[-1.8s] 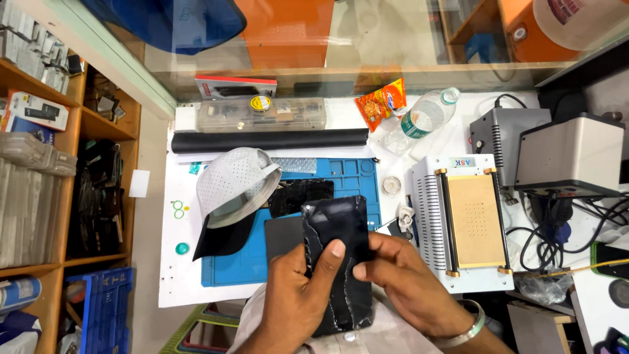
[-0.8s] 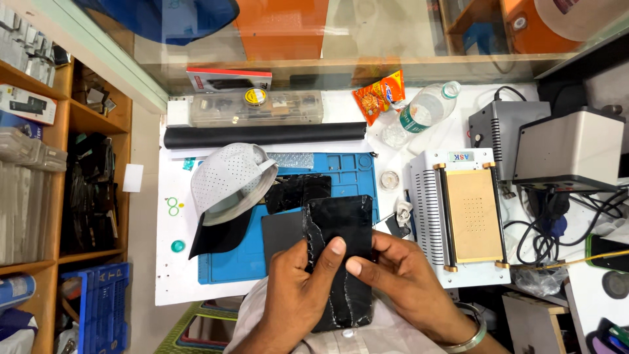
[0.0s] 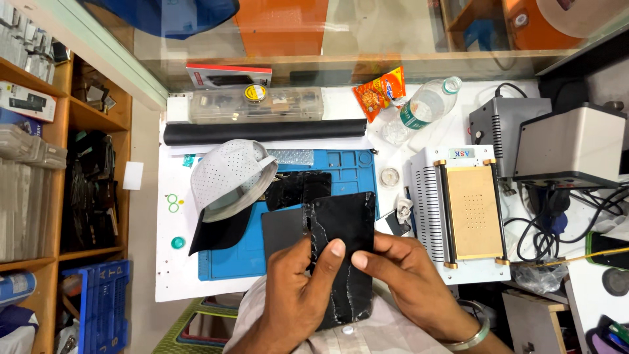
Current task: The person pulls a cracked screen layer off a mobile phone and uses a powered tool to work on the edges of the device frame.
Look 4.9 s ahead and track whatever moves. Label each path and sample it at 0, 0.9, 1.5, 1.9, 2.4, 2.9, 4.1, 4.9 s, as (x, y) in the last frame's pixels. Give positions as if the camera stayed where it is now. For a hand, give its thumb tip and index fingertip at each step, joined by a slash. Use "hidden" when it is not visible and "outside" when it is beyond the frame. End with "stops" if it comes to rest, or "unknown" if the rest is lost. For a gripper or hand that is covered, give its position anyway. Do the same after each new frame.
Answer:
black phone with cracked screen: (340, 259) (337, 258) (337, 257) (336, 258) (336, 258) (331, 239) stops
left hand: (338, 245)/(336, 263) (332, 247)/(335, 257) (332, 245)/(336, 254) (330, 246)/(336, 252) (331, 244)/(337, 255) (330, 218)/(316, 257) (335, 222)/(329, 247) (341, 222)/(333, 247)
right hand: (360, 258)/(341, 244) (360, 256)/(339, 245) (358, 255)/(339, 241) (362, 260)/(340, 244) (355, 271)/(338, 239) (367, 232)/(366, 213) (369, 271)/(372, 263) (357, 242)/(358, 232)

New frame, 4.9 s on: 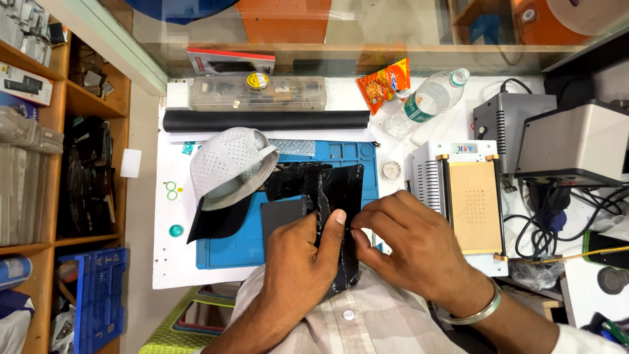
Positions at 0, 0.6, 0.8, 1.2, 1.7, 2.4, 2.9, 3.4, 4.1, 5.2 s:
black phone with cracked screen: (334, 230) (335, 229) (335, 228) (241, 238) (220, 274) (268, 268) (271, 257) (275, 265) (288, 233) (321, 233)
left hand: (342, 214)/(332, 239) (341, 212)/(333, 238) (337, 212)/(324, 243) (227, 222)/(252, 214) (194, 264)/(235, 221) (225, 245)/(293, 213) (236, 235)/(304, 214) (235, 244)/(302, 222) (266, 197)/(302, 194) (286, 264)/(301, 254)
right hand: (357, 235)/(359, 225) (367, 249)/(373, 240) (387, 248)/(386, 244) (411, 253)/(409, 276) (343, 255)/(331, 244) (293, 264)/(276, 224) (300, 261)/(282, 215) (305, 270)/(285, 225) (300, 220)/(280, 215) (342, 194)/(343, 198)

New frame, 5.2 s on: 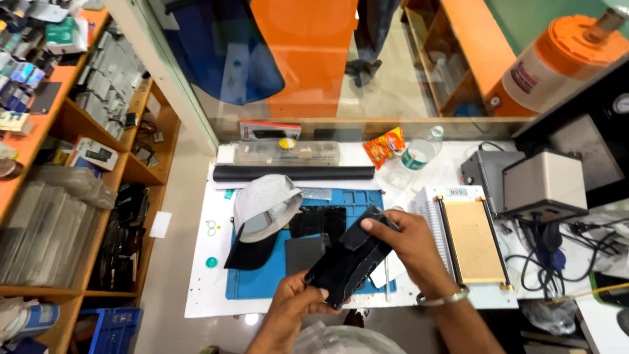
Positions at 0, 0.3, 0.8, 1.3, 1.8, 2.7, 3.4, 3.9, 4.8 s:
black phone with cracked screen: (352, 258) (351, 281) (350, 273) (351, 273) (350, 276) (348, 278) (347, 284) stops
left hand: (323, 284)/(335, 278) (350, 283)/(354, 284) (339, 265)/(346, 283) (344, 263)/(346, 272) (342, 262)/(340, 265) (342, 267)/(341, 270) (344, 273)/(337, 278) (330, 263)/(334, 283) (328, 262)/(328, 279)
right hand: (368, 223)/(369, 228) (344, 248)/(345, 242) (357, 255)/(348, 253) (355, 254)/(354, 267) (353, 254)/(351, 268) (349, 260)/(346, 268) (348, 261)/(344, 269) stops

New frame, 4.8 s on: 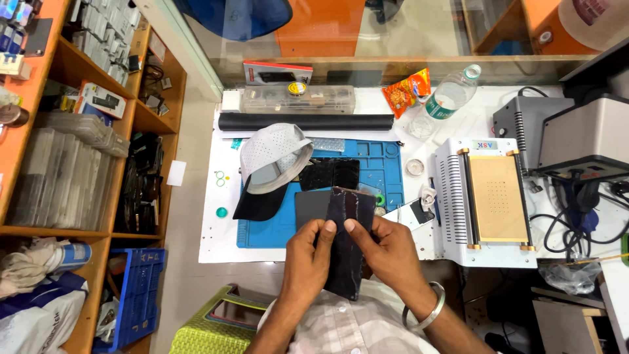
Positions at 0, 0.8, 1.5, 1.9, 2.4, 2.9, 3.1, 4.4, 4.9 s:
left hand: (332, 221)/(331, 238) (341, 253)/(333, 248) (330, 257)/(325, 246) (338, 251)/(333, 244) (336, 252)/(333, 241) (339, 253)/(335, 242) (339, 251)/(336, 243) (328, 255)/(324, 254) (327, 248)/(322, 250)
right hand: (351, 225)/(347, 232) (347, 234)/(365, 255) (345, 233)/(358, 247) (345, 235)/(362, 252) (343, 234)/(358, 250) (346, 235)/(366, 250) (346, 236)/(367, 251) (340, 236)/(350, 243) (340, 241)/(352, 250)

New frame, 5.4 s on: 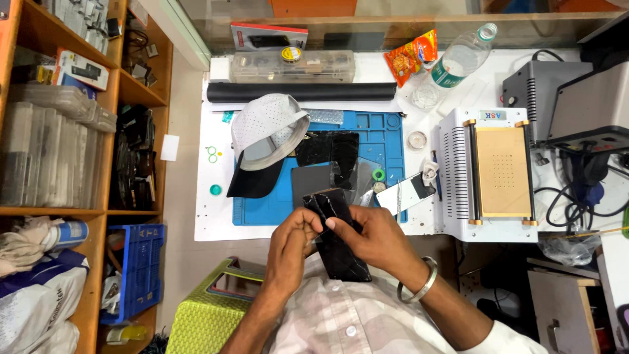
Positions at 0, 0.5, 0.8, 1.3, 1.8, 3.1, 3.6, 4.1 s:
black phone with cracked screen: (336, 235) (339, 236) (336, 237) (350, 218) (359, 214) (340, 172) (338, 129) (328, 142)
left hand: (303, 230)/(317, 231) (326, 238)/(321, 228) (320, 240)/(320, 227) (307, 226)/(309, 218) (293, 201)/(300, 188) (329, 179)/(326, 171) (291, 137)/(299, 126) (317, 89)/(359, 83)
right hand: (331, 221)/(344, 231) (334, 222)/(344, 230) (330, 224)/(340, 231) (348, 201)/(352, 211) (360, 192)/(358, 204) (385, 172)/(370, 164) (338, 144)/(331, 129) (360, 143)/(338, 127)

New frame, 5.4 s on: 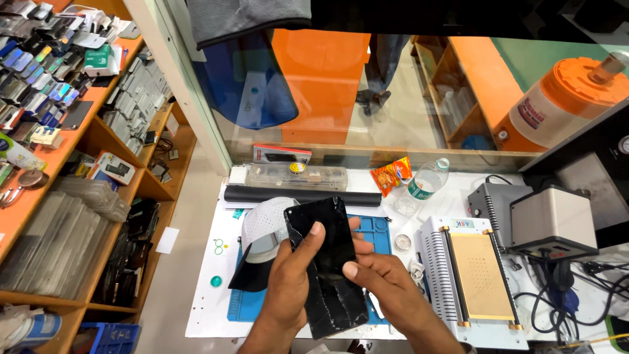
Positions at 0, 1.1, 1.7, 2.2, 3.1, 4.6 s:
black phone with cracked screen: (326, 266) (329, 268) (324, 268) (322, 267) (322, 269) (306, 244)
left hand: (317, 222)/(352, 222) (318, 223)/(352, 226) (311, 224)/(347, 226) (309, 224)/(343, 225) (311, 225)/(346, 226) (299, 223)/(322, 227)

